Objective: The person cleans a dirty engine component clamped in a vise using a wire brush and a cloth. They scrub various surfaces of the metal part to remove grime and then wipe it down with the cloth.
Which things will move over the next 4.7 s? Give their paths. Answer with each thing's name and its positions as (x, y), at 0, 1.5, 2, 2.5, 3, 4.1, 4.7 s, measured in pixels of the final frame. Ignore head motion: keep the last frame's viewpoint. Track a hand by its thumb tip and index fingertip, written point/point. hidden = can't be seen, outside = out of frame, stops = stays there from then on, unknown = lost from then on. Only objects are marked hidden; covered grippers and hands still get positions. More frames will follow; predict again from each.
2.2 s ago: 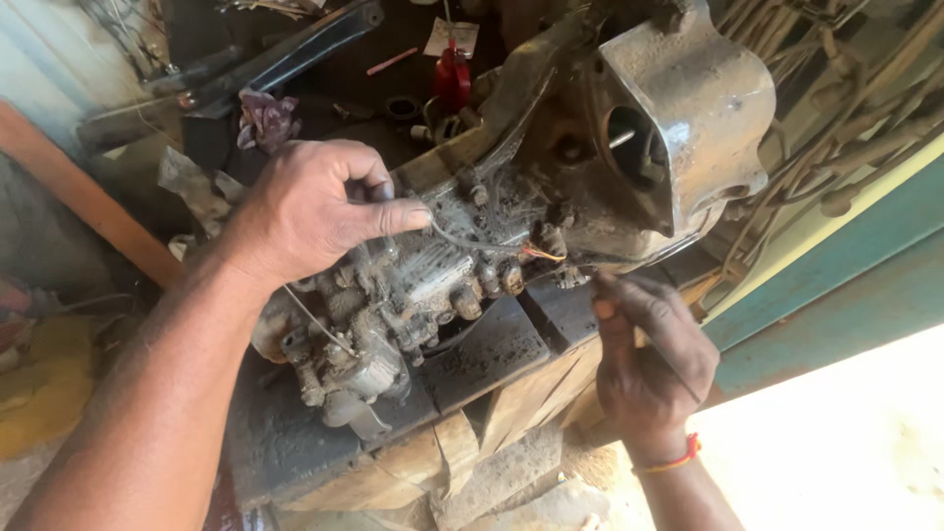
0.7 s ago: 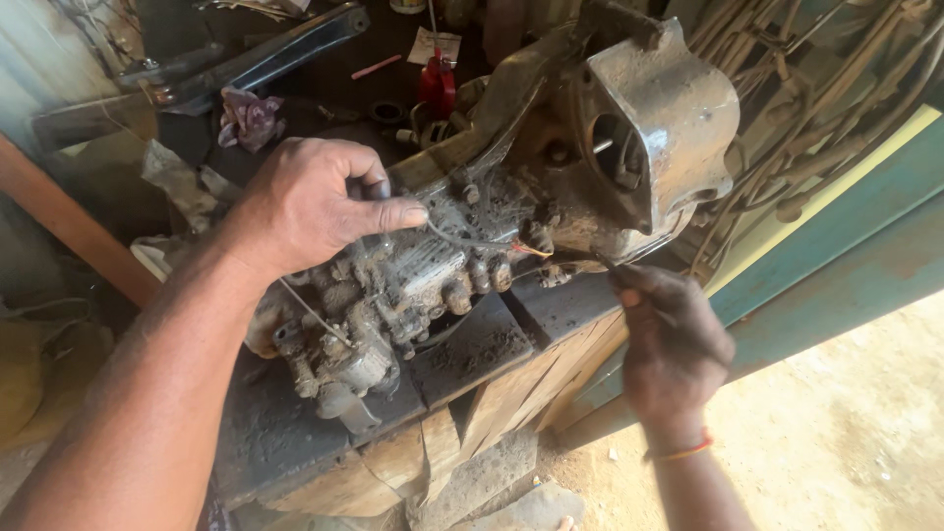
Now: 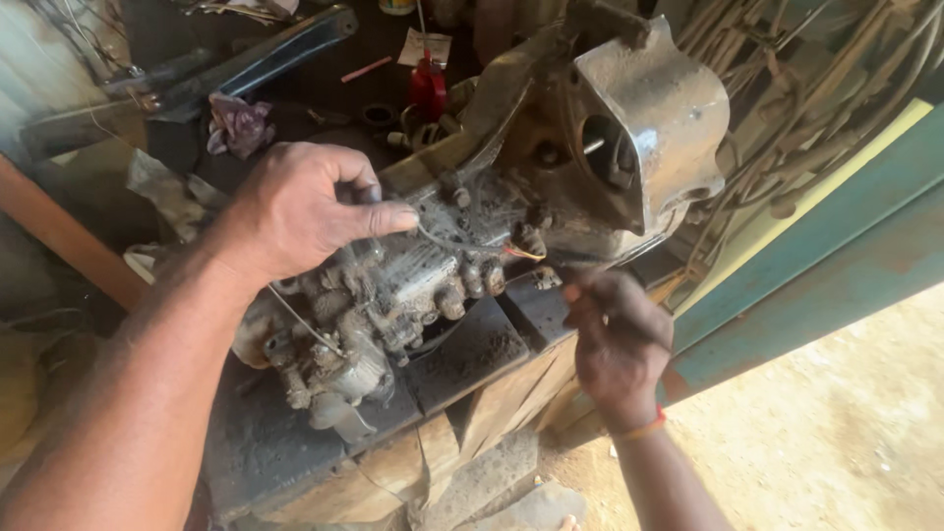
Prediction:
flat metal scraper blade: (608, 307) (566, 362) (540, 368) (559, 354) (560, 328) (462, 378) (660, 367)
thin sheathed electrical cable: (438, 240) (439, 244) (438, 242) (438, 239) (438, 236) (435, 222) (405, 363)
left hand: (413, 225)/(364, 228) (414, 233)/(365, 225) (414, 229)/(364, 232) (413, 228)/(362, 226) (412, 223)/(361, 224) (402, 205)/(360, 196) (376, 409)/(360, 390)
right hand: (576, 291)/(572, 292) (530, 321)/(527, 316) (507, 335)/(512, 331) (526, 311)/(524, 303) (528, 292)/(518, 290) (451, 399)/(453, 389) (616, 337)/(626, 319)

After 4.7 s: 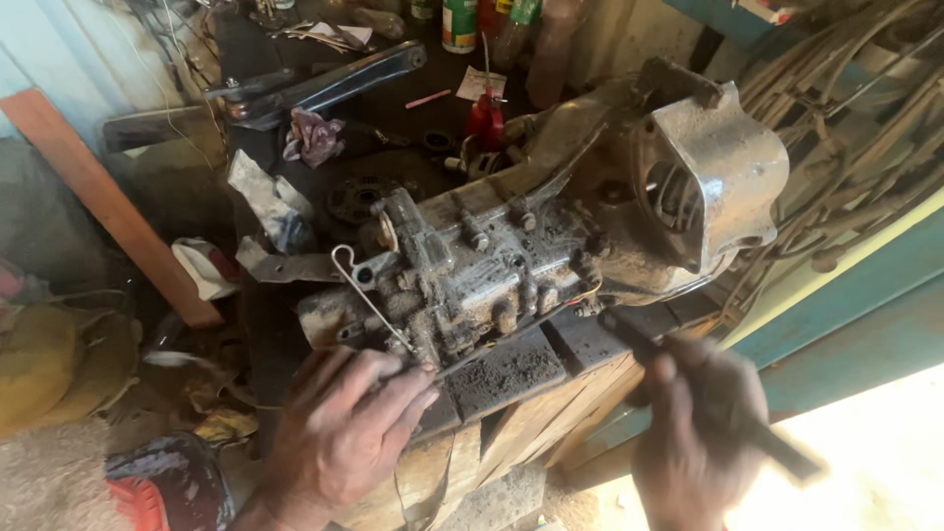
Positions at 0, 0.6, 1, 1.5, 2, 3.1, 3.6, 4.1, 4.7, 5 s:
flat metal scraper blade: (708, 395) (653, 302) (647, 302) (607, 307) (571, 297) (503, 301) (507, 296) (498, 295) (526, 370) (522, 410)
left hand: (431, 402)/(420, 383) (410, 414)/(410, 380) (409, 416)/(410, 381) (400, 410)/(402, 384) (406, 413)/(410, 378) (407, 405)/(410, 379) (404, 404)/(409, 375) (406, 403)/(409, 376) (404, 413)/(412, 373) (405, 414)/(408, 374)
right hand: (667, 362)/(678, 347) (637, 285)/(647, 272) (619, 285)/(618, 282) (598, 293)/(599, 298) (554, 276)/(554, 282) (502, 334)/(502, 290) (480, 282)/(485, 275) (465, 281)/(483, 257) (510, 343)/(509, 331) (502, 370)/(501, 358)

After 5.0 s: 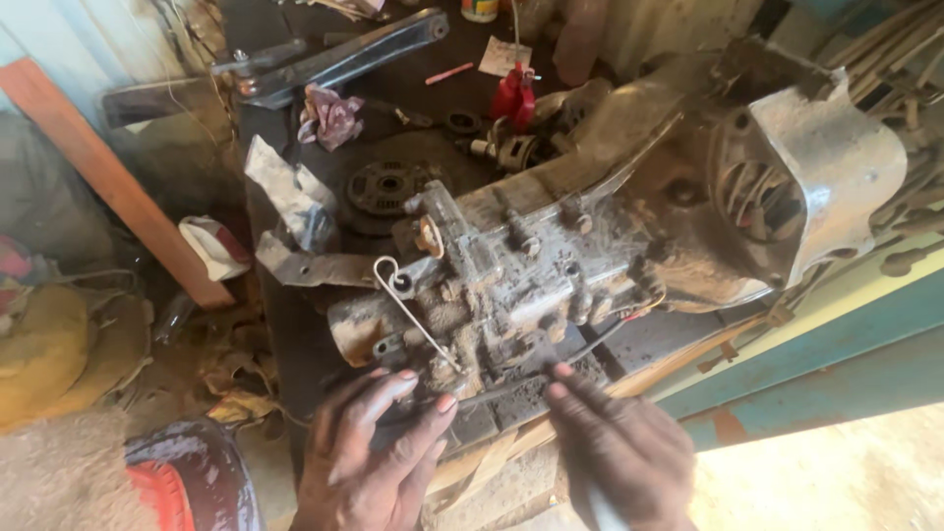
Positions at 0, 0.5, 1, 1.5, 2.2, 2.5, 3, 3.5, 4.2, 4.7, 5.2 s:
flat metal scraper blade: (575, 442) (642, 328) (639, 276) (654, 229) (558, 184) (513, 204) (537, 236) (561, 282) (528, 289) (516, 265) (580, 272)
right hand: (550, 395)/(549, 383) (619, 306)/(606, 306) (610, 255)/(601, 267) (610, 221)/(610, 212) (511, 224)/(507, 203) (501, 239)/(501, 246) (451, 251)/(460, 260) (546, 270)/(534, 279) (480, 297)/(487, 306) (483, 291)/(482, 297) (512, 285)/(503, 294)

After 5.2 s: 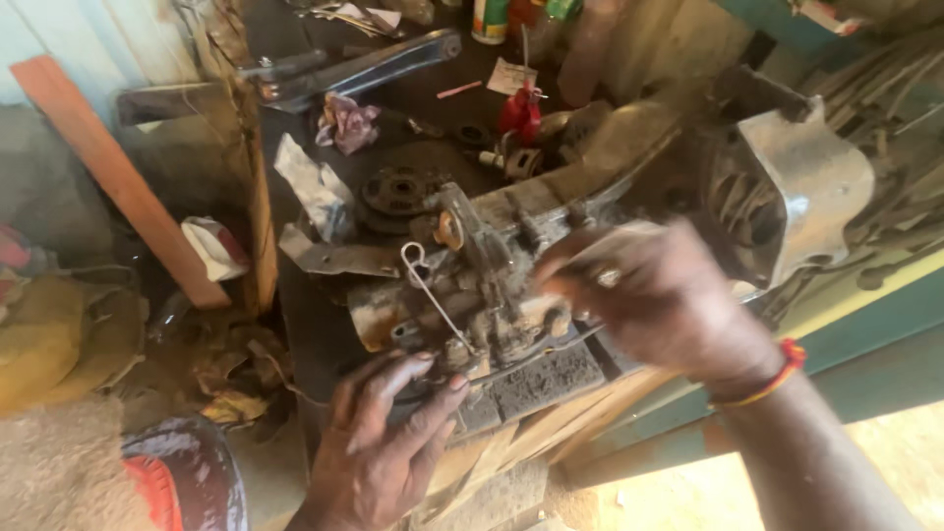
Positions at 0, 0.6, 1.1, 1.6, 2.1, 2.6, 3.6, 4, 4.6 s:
flat metal scraper blade: (597, 251) (584, 207) (552, 246) (566, 252) (580, 298) (637, 420) (584, 426) (527, 326) (547, 348)
right hand: (534, 260)/(525, 270) (520, 213)/(508, 200) (512, 243)/(522, 238) (542, 254)/(534, 239) (541, 281)/(533, 268) (607, 361)/(604, 340) (541, 371)/(543, 347) (503, 292)/(490, 268) (511, 305)/(501, 294)

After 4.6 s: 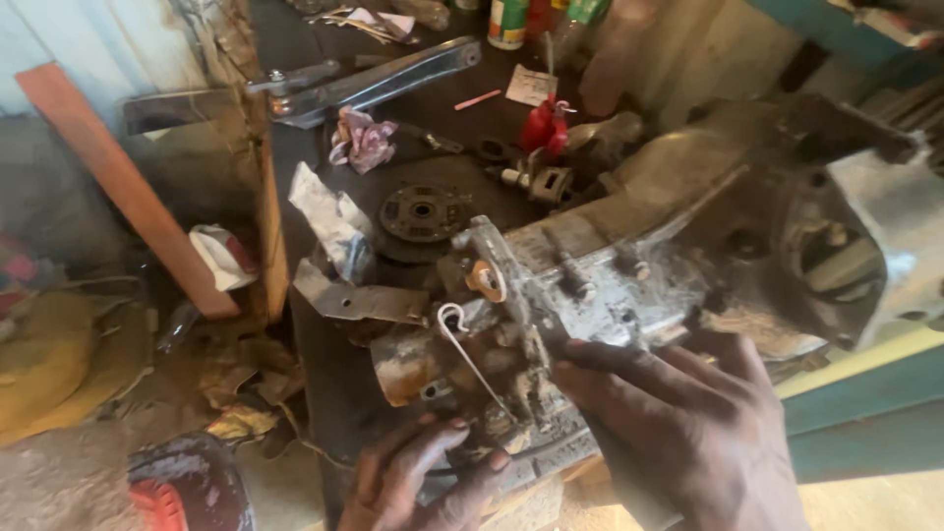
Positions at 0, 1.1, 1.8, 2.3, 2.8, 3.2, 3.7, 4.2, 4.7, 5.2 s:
flat metal scraper blade: (612, 442) (602, 373) (537, 238) (613, 319) (653, 280) (598, 263) (622, 280) (612, 220) (687, 262) (587, 224)
left hand: (486, 486)/(499, 459) (495, 462)/(477, 443) (488, 466)/(493, 460) (482, 464)/(486, 456) (488, 483)/(504, 454) (489, 469)/(497, 458) (494, 464)/(493, 456) (489, 466)/(489, 461) (483, 466)/(484, 457) (487, 478)/(500, 458)
right hand: (565, 386)/(555, 374) (587, 366)/(547, 312) (514, 231)/(506, 227) (587, 311)/(566, 290) (595, 274)/(589, 263) (575, 267)/(563, 254) (578, 277)/(571, 272) (573, 221)/(571, 209) (615, 260)/(604, 248) (563, 238)/(556, 224)

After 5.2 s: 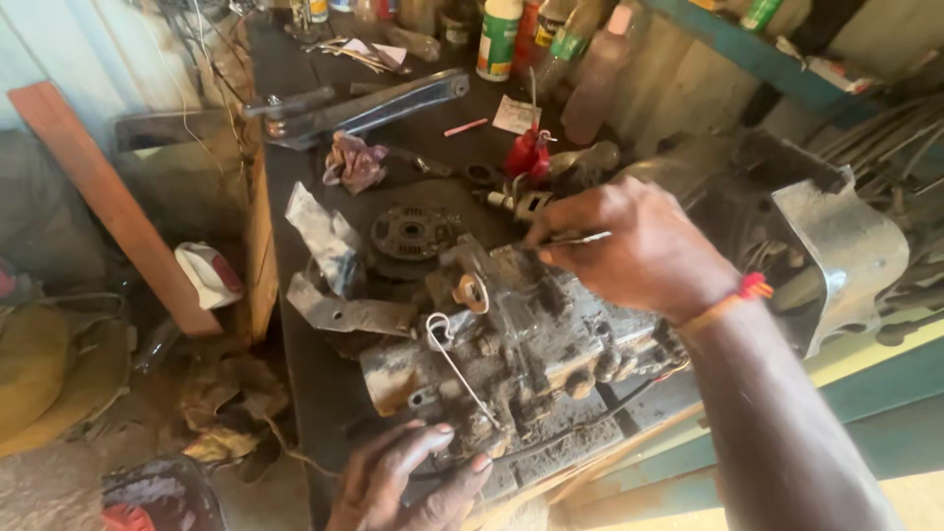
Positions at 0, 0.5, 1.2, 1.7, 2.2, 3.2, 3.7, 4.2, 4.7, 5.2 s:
flat metal scraper blade: (568, 240) (655, 262) (741, 324) (759, 370) (755, 371) (741, 391) (643, 406) (685, 363) (712, 371) (740, 345)
left hand: (475, 483)/(487, 461) (473, 474)/(475, 462) (464, 471)/(473, 457) (460, 483)/(479, 462) (458, 491)/(477, 457) (462, 495)/(481, 458) (461, 492)/(486, 454) (512, 398)/(511, 337) (573, 272)/(565, 238) (568, 271)/(562, 242)
right hand: (546, 253)/(539, 240) (613, 264)/(608, 260) (723, 319)/(734, 298) (740, 329)/(728, 330) (721, 337)/(705, 331) (718, 354)/(702, 354) (620, 371)/(604, 387) (663, 329)/(644, 337) (683, 336)/(665, 339) (728, 323)/(721, 318)

